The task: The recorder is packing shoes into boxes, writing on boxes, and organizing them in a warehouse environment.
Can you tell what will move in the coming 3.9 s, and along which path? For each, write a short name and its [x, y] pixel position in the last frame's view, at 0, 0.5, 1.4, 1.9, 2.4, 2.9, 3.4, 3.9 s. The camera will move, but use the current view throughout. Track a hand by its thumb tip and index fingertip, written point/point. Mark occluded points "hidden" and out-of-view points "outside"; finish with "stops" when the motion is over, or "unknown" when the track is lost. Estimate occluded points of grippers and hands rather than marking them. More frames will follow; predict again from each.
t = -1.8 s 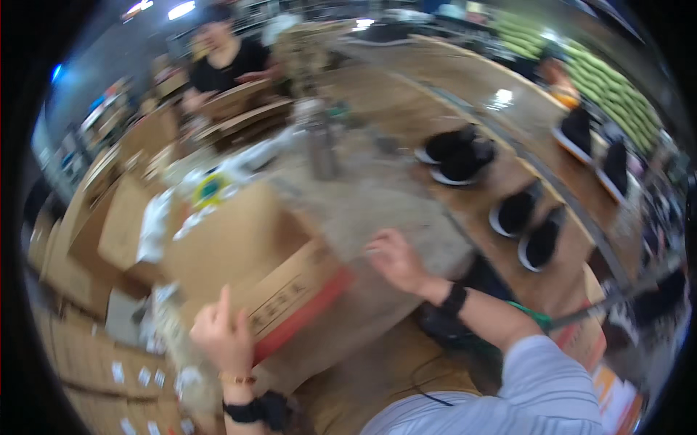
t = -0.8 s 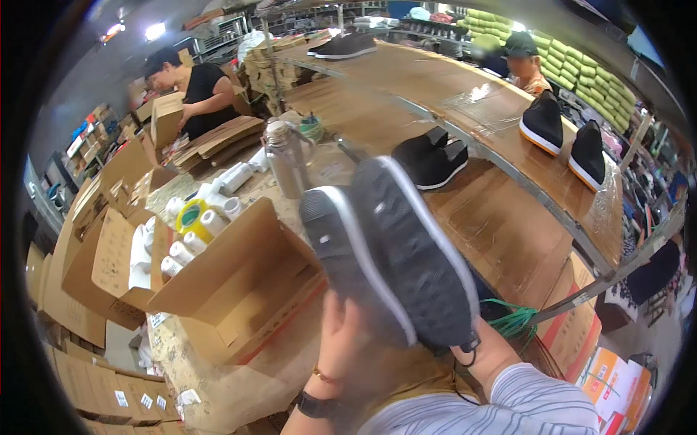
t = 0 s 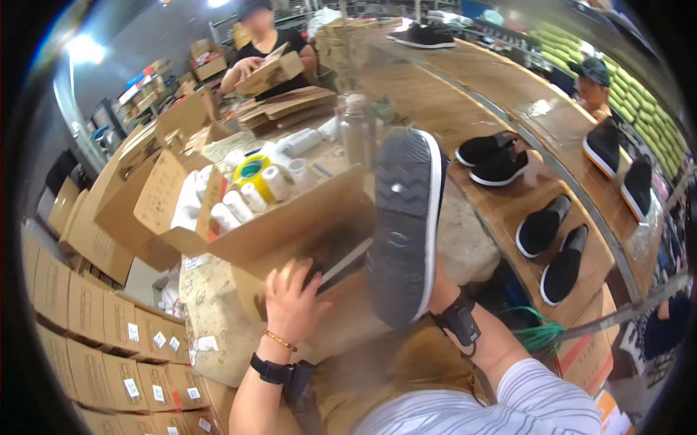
brown shoebox with red stripe: [307, 252] [300, 250] [313, 267] [268, 258] hidden hidden hidden hidden
black slip-on shoe with white sole edge: [406, 226] [317, 251] hidden hidden hidden hidden hidden hidden
left hand: [314, 299]/[312, 280] [279, 279]/[241, 251] [307, 311]/[293, 262] [303, 324]/[233, 322] unknown
right hand: [395, 238]/[387, 228] [365, 198]/[366, 193] [370, 281]/[336, 238] [373, 259]/[350, 253] [308, 296]/[296, 275] [362, 287]/[354, 273] [409, 332]/[404, 322] [484, 368]/[480, 364]

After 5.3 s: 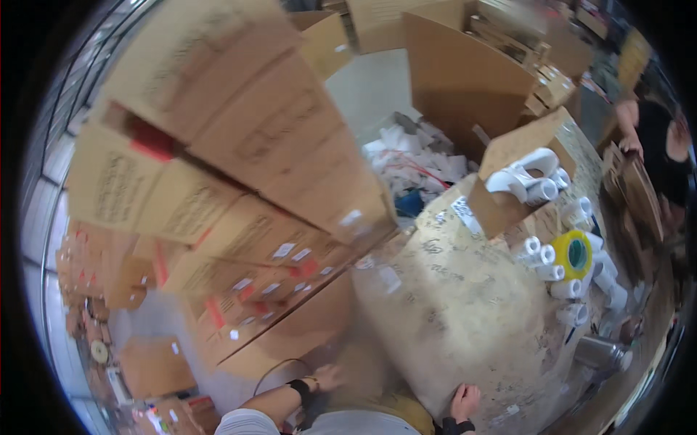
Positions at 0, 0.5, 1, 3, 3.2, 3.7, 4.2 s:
right hand: [463, 386]/[464, 391] [434, 390]/[441, 386] [322, 333]/[327, 329] [116, 288]/[119, 288] [116, 294]/[118, 294] [129, 280]/[131, 282] [100, 320]/[101, 320]

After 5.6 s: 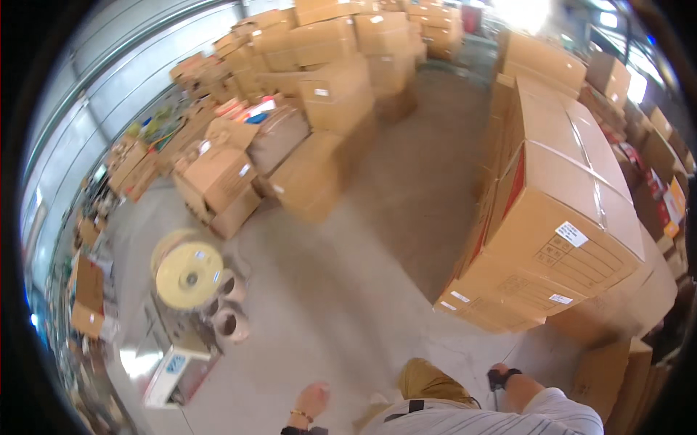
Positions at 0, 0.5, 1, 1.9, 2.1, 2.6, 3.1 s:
left hand: [330, 392]/[326, 385] [298, 282]/[297, 284] [330, 145]/[328, 147] [437, 52]/[438, 50] [445, 47]/[444, 45] [430, 57]/[430, 59] [437, 61]/[436, 61]
right hand: [487, 378]/[490, 377] [392, 215]/[393, 219] [469, 192]/[467, 192] [431, 52]/[429, 56] [437, 47]/[435, 50] [456, 52]/[456, 53] [483, 77]/[485, 79]

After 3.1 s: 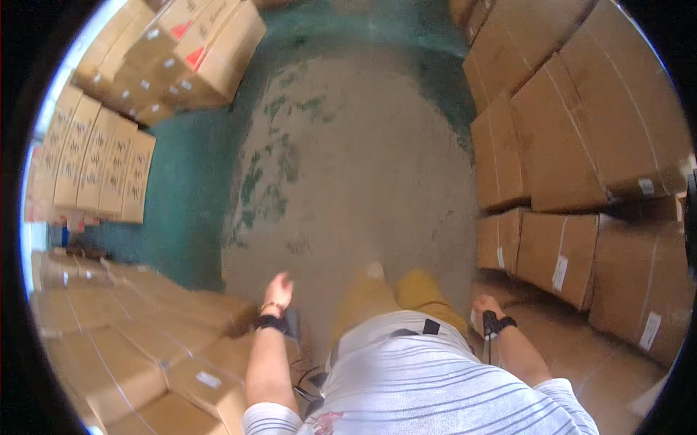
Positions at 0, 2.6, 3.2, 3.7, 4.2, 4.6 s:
left hand: [291, 285]/[287, 276] outside outside outside stops
right hand: [471, 302]/[474, 305] outside outside outside outside outside

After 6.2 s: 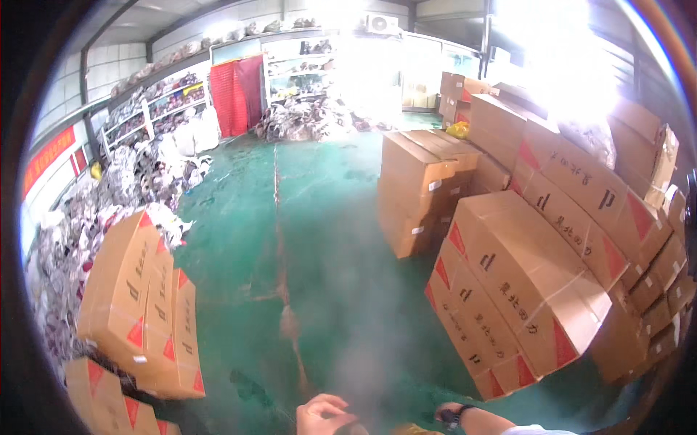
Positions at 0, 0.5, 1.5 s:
left hand: [358, 414]/[352, 413] [323, 211]/[320, 214] [339, 87]/[344, 92]
right hand: [442, 417]/[442, 416] [405, 305]/[408, 308] [359, 160]/[359, 160]

